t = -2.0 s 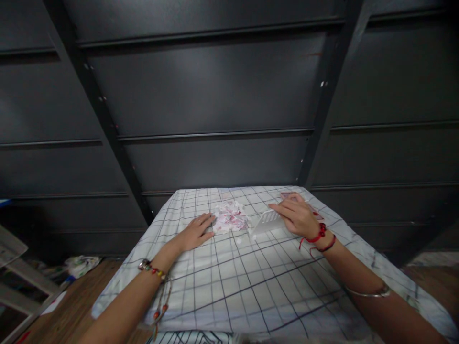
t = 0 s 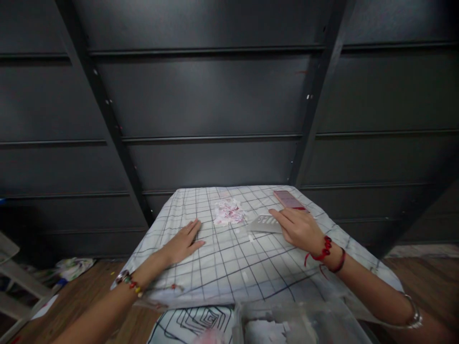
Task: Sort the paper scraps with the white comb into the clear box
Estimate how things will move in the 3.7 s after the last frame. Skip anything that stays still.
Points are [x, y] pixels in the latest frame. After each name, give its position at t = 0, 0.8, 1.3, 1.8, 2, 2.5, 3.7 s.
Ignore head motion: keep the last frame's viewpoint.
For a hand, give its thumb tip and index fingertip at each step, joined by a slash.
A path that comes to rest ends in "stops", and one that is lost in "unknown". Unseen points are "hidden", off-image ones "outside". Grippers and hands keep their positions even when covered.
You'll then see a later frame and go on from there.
white comb: [264, 225] [241, 229] [244, 244] [251, 244] [250, 253] [217, 252] [198, 298]
small bunch of white paper scraps: [246, 237] [231, 242] [230, 252] [223, 269] [223, 269] [218, 266] hidden
left hand: [203, 243]/[202, 224] [193, 248]/[193, 233] [194, 251]/[195, 236] [189, 256]/[190, 241] [176, 270]/[183, 250] [172, 272]/[180, 252] [172, 273]/[180, 253]
right hand: [283, 220]/[269, 214] [257, 226]/[246, 221] [265, 243]/[251, 236] [271, 244]/[258, 236] [271, 257]/[259, 246] [231, 253]/[226, 253] [217, 296]/[209, 293]

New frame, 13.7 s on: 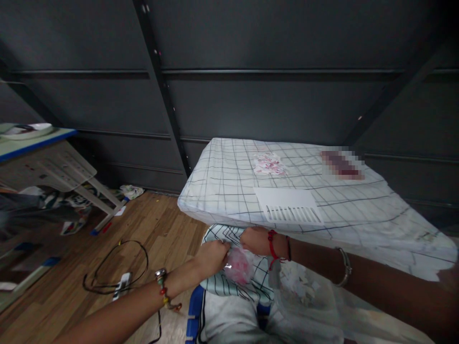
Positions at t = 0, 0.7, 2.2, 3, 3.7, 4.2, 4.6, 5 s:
white comb: [288, 204] [288, 204] [286, 205] [286, 184] [287, 165] stops
clear plastic bag of pink scraps: [239, 267] [240, 267] [253, 246] stops
left hand: [224, 256]/[226, 255] [229, 255]/[231, 256] [262, 161]/[264, 162] [250, 172]/[250, 168] stops
right hand: [245, 243]/[249, 247] [253, 245]/[245, 249] [289, 209]/[276, 191] unknown

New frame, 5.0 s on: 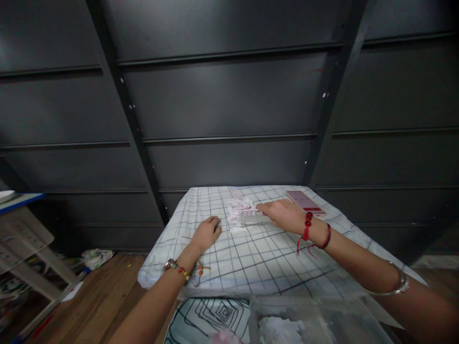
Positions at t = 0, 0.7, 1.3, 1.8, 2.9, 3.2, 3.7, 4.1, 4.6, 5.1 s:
white comb: [252, 217] [248, 218] [247, 218] [247, 220] [257, 220] [261, 226] [253, 226] [250, 228] [266, 236] [282, 261]
small clump of white paper scraps: hidden hidden hidden [243, 233] [243, 233] [243, 233] [243, 233] [245, 238] [254, 255] [269, 276]
left hand: [219, 227]/[223, 222] [219, 227]/[223, 222] [219, 227]/[223, 222] [219, 227]/[222, 222] [219, 226]/[223, 222] [219, 227]/[223, 222] [219, 227]/[223, 223] [231, 237]/[231, 226] [235, 259]/[235, 235] [246, 279]/[247, 245]
right hand: [271, 213]/[261, 213] [264, 213]/[252, 213] [264, 214]/[254, 213] [262, 216]/[252, 218] [277, 217]/[267, 220] [280, 221]/[269, 223] [270, 223]/[260, 227] [272, 222]/[266, 228] [280, 229]/[276, 236] [299, 248]/[295, 257]

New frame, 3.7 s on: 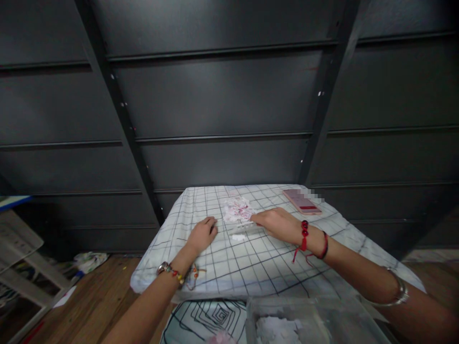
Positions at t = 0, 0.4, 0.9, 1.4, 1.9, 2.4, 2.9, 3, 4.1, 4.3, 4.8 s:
white comb: [249, 226] [246, 229] [262, 237] [278, 263] [286, 269] [297, 268] [267, 211] [267, 212] [264, 222] [264, 226] [269, 227]
small clump of white paper scraps: [239, 237] [241, 240] [250, 257] [265, 279] hidden hidden hidden hidden hidden hidden hidden
left hand: [215, 228]/[219, 223] [227, 238]/[227, 227] [231, 261]/[231, 236] [242, 281]/[243, 246] [248, 281]/[249, 248] [247, 269]/[248, 242] [235, 231]/[227, 215] [235, 233]/[228, 216] [233, 232]/[228, 217] [229, 228]/[228, 216] [215, 255]/[217, 234]
right hand: [267, 224]/[257, 227] [269, 223]/[262, 228] [276, 230]/[272, 237] [295, 249]/[292, 258] [311, 255]/[307, 267] [324, 254]/[315, 264] [282, 208]/[267, 205] [282, 208]/[268, 207] [281, 217]/[275, 219] [282, 222]/[274, 224] [286, 226]/[268, 219]

